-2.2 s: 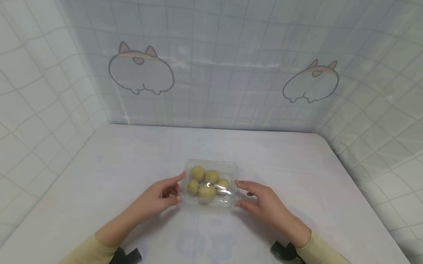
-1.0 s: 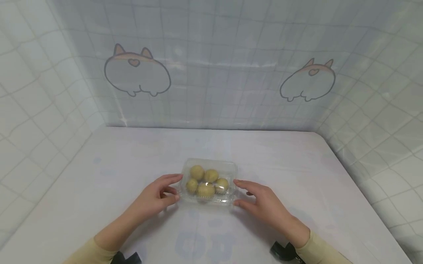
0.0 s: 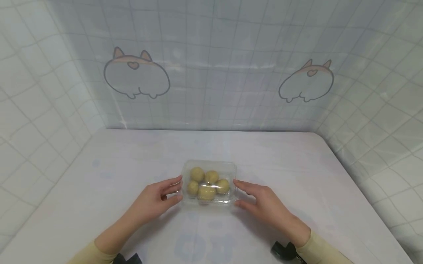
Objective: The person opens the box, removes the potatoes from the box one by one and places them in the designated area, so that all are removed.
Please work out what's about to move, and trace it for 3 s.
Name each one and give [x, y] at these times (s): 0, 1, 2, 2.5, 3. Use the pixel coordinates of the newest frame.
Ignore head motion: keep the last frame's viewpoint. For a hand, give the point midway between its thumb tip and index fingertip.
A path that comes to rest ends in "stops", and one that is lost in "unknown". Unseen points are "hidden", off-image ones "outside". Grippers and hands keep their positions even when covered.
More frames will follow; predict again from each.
clear plastic clamshell box: [208, 183] [209, 183] [209, 178] [210, 173] [210, 172]
left hand: [176, 189] [175, 183] [178, 160] stops
right hand: [229, 194] [234, 186] [234, 162] stops

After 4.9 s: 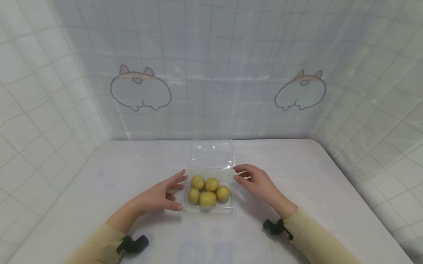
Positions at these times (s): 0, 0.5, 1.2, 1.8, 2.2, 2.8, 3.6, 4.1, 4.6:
small yellow potato: [212, 185] [212, 185] [212, 185] [212, 185] [211, 186] [212, 185] [215, 176] [218, 172] [227, 168]
right hand: [229, 174] [214, 179] [205, 184] [204, 187] [203, 186] [203, 186] [208, 178] [212, 175] [220, 171]

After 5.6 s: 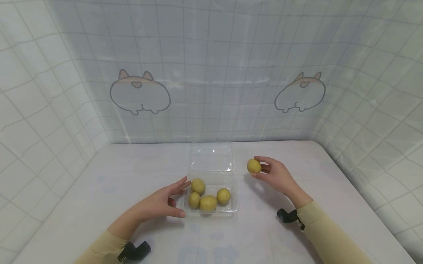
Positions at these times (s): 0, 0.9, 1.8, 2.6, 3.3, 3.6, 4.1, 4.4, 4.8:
small yellow potato: [254, 166] [265, 167] [266, 168] [267, 169] stops
right hand: [248, 167] [260, 167] [262, 169] [262, 169] [263, 169] [263, 169] [263, 169] stops

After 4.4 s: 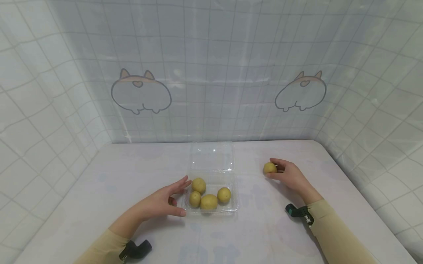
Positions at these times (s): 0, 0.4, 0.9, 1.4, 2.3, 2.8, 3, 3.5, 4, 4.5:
small yellow potato: [224, 195] [224, 195] [224, 195] [224, 195] [224, 195] [224, 195] [224, 195] [224, 195] [223, 194] [221, 185]
right hand: [264, 168] [267, 166] [260, 161] [241, 169] [218, 185] [216, 188] [215, 192] [216, 195] [216, 197] [214, 186]

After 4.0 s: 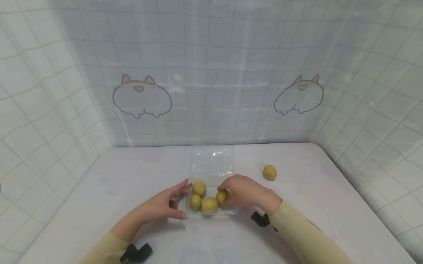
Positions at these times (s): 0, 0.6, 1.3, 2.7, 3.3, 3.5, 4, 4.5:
small yellow potato: [223, 197] [221, 188] [227, 176] [261, 165] [274, 161] [279, 161] [288, 162] [292, 167]
right hand: [216, 200] [214, 189] [221, 179] [256, 166] [269, 163] [274, 162] [284, 162] [287, 167]

